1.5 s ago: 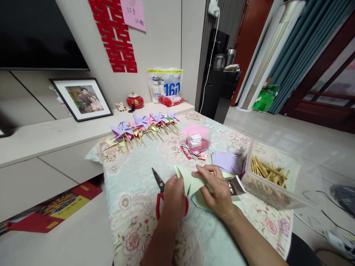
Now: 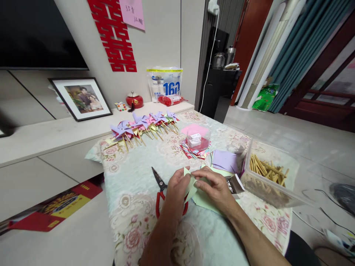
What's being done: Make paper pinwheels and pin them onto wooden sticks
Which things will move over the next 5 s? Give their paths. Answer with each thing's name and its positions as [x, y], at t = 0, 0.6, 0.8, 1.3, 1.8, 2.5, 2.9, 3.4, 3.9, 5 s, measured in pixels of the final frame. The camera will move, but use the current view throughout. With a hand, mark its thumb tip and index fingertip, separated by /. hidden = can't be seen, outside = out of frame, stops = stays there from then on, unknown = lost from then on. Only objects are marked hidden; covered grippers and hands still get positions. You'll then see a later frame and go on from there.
light green paper square: [190, 183] [197, 175] [198, 176] [202, 178] [202, 179] [192, 174] [197, 170] [199, 190] [191, 178] [165, 166]
left hand: [193, 172]/[190, 167] [182, 167]/[189, 166] [198, 175]/[195, 174] [200, 186]/[196, 165] [198, 183]/[197, 170] [194, 173]/[189, 176] [193, 174]/[192, 166] [201, 181]/[204, 174] [190, 171]/[181, 163] [168, 168]/[163, 162]
right hand: [195, 182]/[190, 176] [204, 171]/[203, 172] [203, 172]/[203, 172] [206, 172]/[206, 177] [206, 172]/[206, 178] [201, 174]/[199, 180] [204, 172]/[203, 175] [202, 179]/[198, 181] [204, 176]/[201, 156] [173, 212]/[167, 204]

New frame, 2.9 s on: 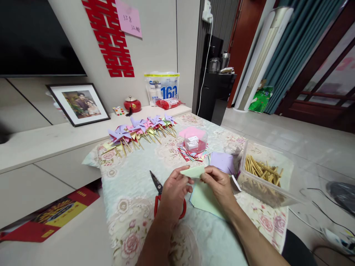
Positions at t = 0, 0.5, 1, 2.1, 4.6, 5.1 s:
light green paper square: [194, 172] [196, 192] [188, 180] [163, 169] [163, 172] [168, 172]
left hand: [190, 176]/[189, 169] [198, 183]/[201, 176] [188, 174]/[179, 166] [166, 171]/[160, 165] [165, 174]/[161, 168] [172, 175]/[168, 171]
right hand: [201, 174]/[200, 177] [199, 181]/[195, 183] [201, 178]/[198, 159] [171, 216]/[165, 207] unknown

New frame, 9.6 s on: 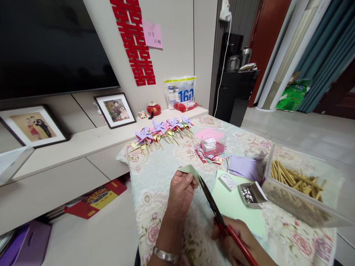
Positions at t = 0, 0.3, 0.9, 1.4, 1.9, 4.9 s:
light green paper square: [191, 171] [191, 171] [193, 172] [191, 170] [196, 169] [180, 173]
red-handled scissors: [220, 220] [220, 219] [222, 218] [226, 213] [224, 215] hidden
left hand: [194, 174]/[189, 171] [195, 175]/[191, 172] [196, 175]/[192, 174] [197, 173]/[193, 171] [194, 171]/[192, 171] [181, 174]/[177, 177]
right hand: [232, 250]/[214, 237] [222, 236]/[213, 241] [226, 236]/[214, 242] [231, 229]/[215, 236] [231, 229]/[214, 238] unknown

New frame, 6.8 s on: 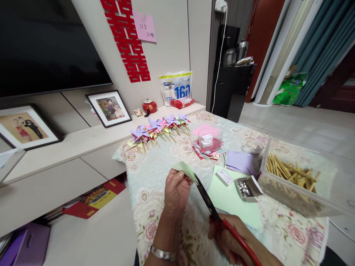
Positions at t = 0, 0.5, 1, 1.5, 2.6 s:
left hand: [185, 172]/[181, 174] [185, 173]/[183, 176] [189, 173]/[189, 171] stops
right hand: [221, 234]/[211, 239] [219, 234]/[210, 239] [218, 235]/[210, 237] [219, 232]/[209, 235] [213, 229]/[211, 238]

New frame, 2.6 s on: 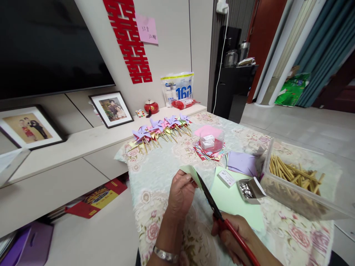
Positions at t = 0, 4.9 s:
light green paper square: [191, 172] [184, 171]
left hand: [192, 175]/[192, 173] [183, 173]/[179, 178]

